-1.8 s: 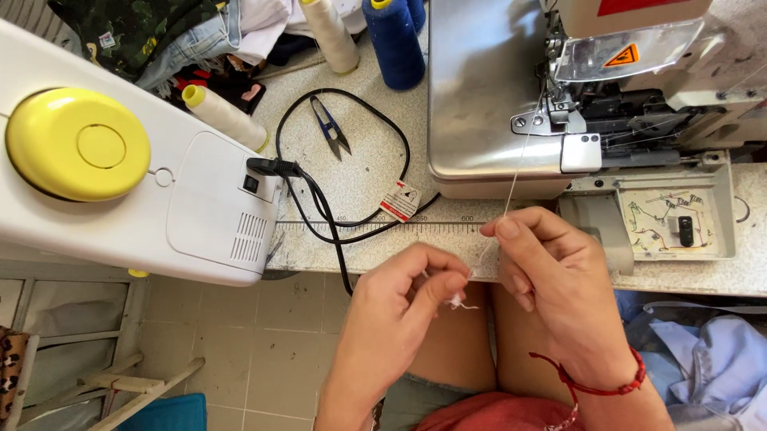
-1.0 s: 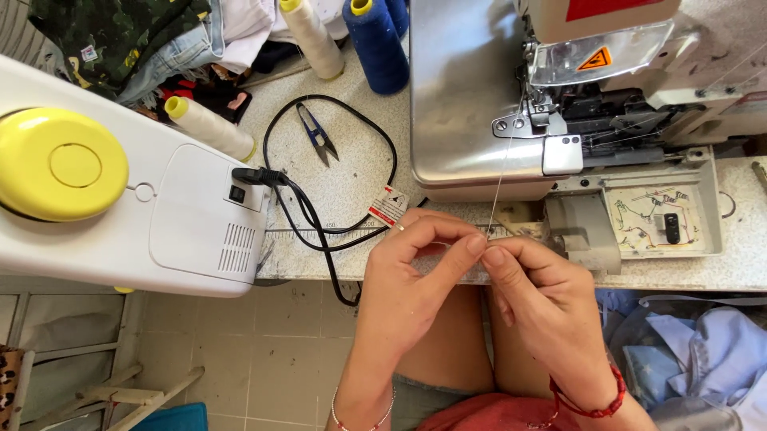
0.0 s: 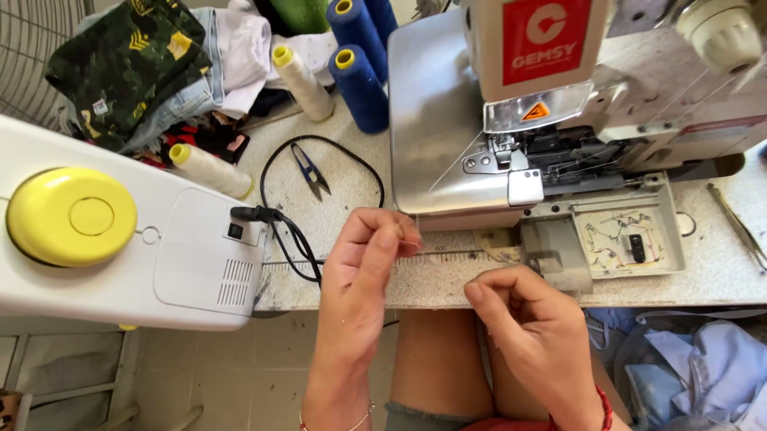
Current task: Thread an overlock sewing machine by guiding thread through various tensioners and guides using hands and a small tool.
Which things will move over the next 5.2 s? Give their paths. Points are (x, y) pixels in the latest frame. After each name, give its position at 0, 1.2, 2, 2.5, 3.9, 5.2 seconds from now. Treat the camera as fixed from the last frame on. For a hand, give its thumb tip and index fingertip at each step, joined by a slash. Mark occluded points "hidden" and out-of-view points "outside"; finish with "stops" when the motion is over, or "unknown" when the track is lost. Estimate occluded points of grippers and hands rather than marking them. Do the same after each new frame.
white sewing thread: (419, 215) (448, 199) (474, 193) (452, 148) (423, 29) hidden
left hand: (392, 233)/(405, 240) (391, 121)/(396, 142) (411, 105)/(418, 120) (416, 111)/(355, 143) (443, 16)/(458, 18) unknown
right hand: (477, 287)/(471, 297) (544, 249)/(529, 254) (618, 226)/(605, 235) (576, 249)/(577, 273) (494, 353)/(481, 321) (522, 387)/(504, 357)

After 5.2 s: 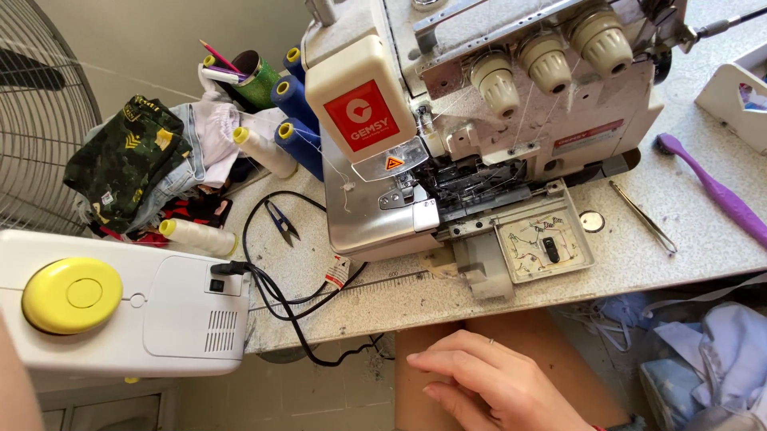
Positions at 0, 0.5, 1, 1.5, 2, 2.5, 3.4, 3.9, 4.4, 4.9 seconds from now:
white sewing thread: hidden hidden (191, 217) (135, 261) (340, 200) (356, 196) (292, 200) (351, 195) (407, 259) (416, 226)
right hand: (431, 387)/(410, 362) (442, 383)/(425, 358) (444, 405)/(425, 381) (447, 418)/(431, 390) outside/(418, 404) (492, 402)/(474, 376) (507, 378)/(488, 353) (515, 291)/(513, 275) (479, 188)/(476, 183) (448, 166)/(446, 176)

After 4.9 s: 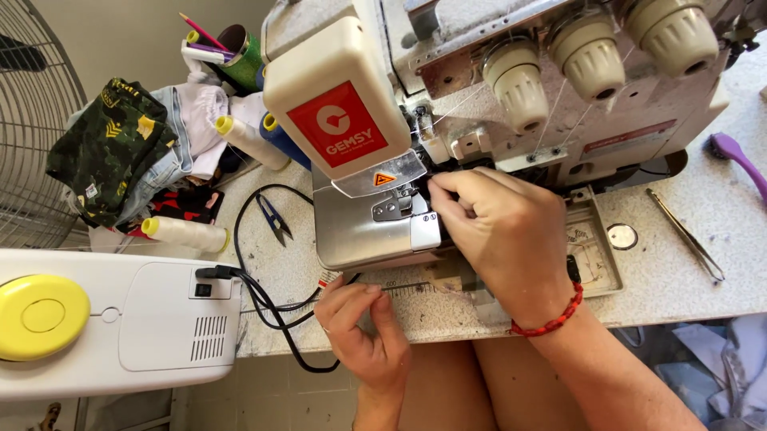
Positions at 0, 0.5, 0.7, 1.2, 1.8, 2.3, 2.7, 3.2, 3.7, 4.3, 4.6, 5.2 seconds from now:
blue thread snips: (273, 218) (273, 218) (273, 218) (273, 218) (273, 218) (273, 218) (273, 218) (273, 218) (273, 218) (268, 226) (269, 244) (362, 335)
white sewing thread: (401, 245) (434, 182) (368, 232) hidden hidden hidden (392, 253) (289, 317) (306, 323) (269, 326) (277, 305) (280, 283)
left hand: (379, 297)/(375, 296) (372, 291)/(368, 286) (341, 256)/(340, 254) (380, 173)/(370, 199) (383, 174)/(357, 178) (374, 213)/(386, 208) (380, 270)/(391, 262) (283, 372)/(301, 369) (285, 349)/(296, 351) (234, 361)/(253, 351) (242, 350)/(262, 341) (241, 327)/(261, 318)
right hand: (440, 176)/(438, 188) (457, 191)/(457, 198) (455, 204)/(459, 197) (603, 298)/(605, 272) outside (705, 366)/(704, 348) (591, 412)/(570, 395) (392, 321)/(369, 309) (424, 277)/(419, 265) (289, 230)/(273, 223) (288, 260)/(287, 275) (352, 361)/(325, 321)

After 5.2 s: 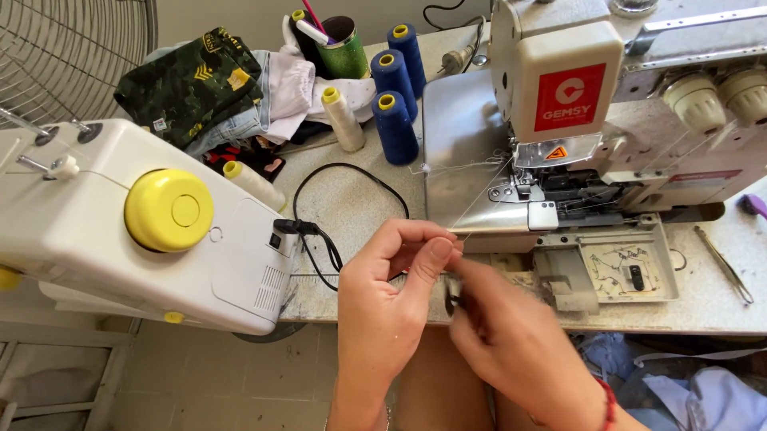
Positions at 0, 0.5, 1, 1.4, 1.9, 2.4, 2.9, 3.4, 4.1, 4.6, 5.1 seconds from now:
blue thread snips: (455, 302) (528, 283) (503, 269) (489, 264) (426, 282) stops
white sewing thread: (470, 215) (464, 226) (461, 228) (460, 233) (464, 160) (373, 132) (467, 142) (540, 255) (526, 241) (568, 186) (569, 182)
left hand: (446, 241)/(449, 242) (446, 245)/(447, 248) (448, 251)/(449, 252) (445, 253)/(448, 260) (462, 167)/(443, 154) (270, 97)/(265, 97) (443, 207)/(400, 173) (536, 279)/(527, 281) (517, 268)/(502, 301) stops
right hand: (467, 315)/(448, 274) (526, 290)/(556, 294) (502, 267)/(508, 237) (493, 270)/(499, 258) (445, 289)/(421, 279) (502, 363)/(493, 340) (658, 404)/(663, 356) (699, 339)/(702, 318) (563, 193)/(568, 176) (587, 186)/(587, 191) (588, 182)/(589, 190)

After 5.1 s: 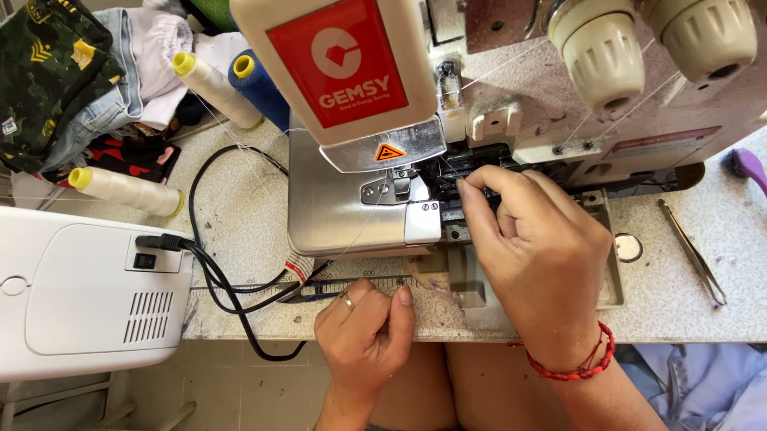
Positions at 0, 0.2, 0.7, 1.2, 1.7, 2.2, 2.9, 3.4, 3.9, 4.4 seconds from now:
metal tweezers: (692, 251) (692, 251) (692, 251) (692, 251) (692, 251) (692, 251) (692, 251) (692, 251) (719, 269) (518, 196)
white sewing thread: (453, 172) (452, 172) (450, 178) (417, 191) (438, 178) (411, 263) (415, 258) (419, 260) stops
left hand: (400, 287)/(379, 333) (399, 289)/(380, 330) (395, 289)/(376, 337) (375, 309)/(353, 347) (380, 307)/(356, 345) (404, 297)/(388, 342) (409, 292)/(395, 338) (418, 297)/(402, 339) (421, 292)/(406, 337) (423, 284)/(411, 329)
right hand: (474, 173)/(474, 186) (473, 174)/(471, 188) (471, 173)/(469, 186) (449, 188)/(438, 198) (465, 180)/(463, 192) (564, 247)/(568, 243) (561, 269)/(565, 266) (697, 284)/(735, 251) (702, 253)/(673, 259) (505, 183)/(514, 182)

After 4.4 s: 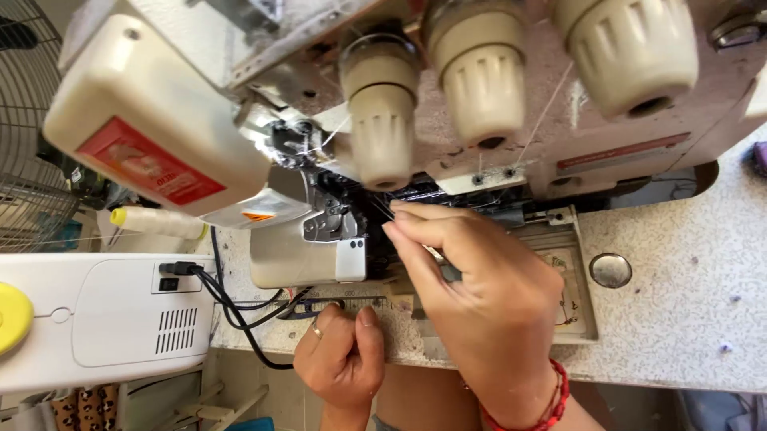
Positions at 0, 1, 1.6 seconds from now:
metal tweezers: (413, 233) (412, 226) (447, 328)
white sewing thread: (357, 285) (350, 285) (202, 199)
left hand: (362, 312)/(356, 354) (357, 313)/(357, 347) (274, 306)/(255, 259)
right hand: (395, 221)/(398, 222) (406, 229)/(412, 234) (508, 354)/(468, 387)

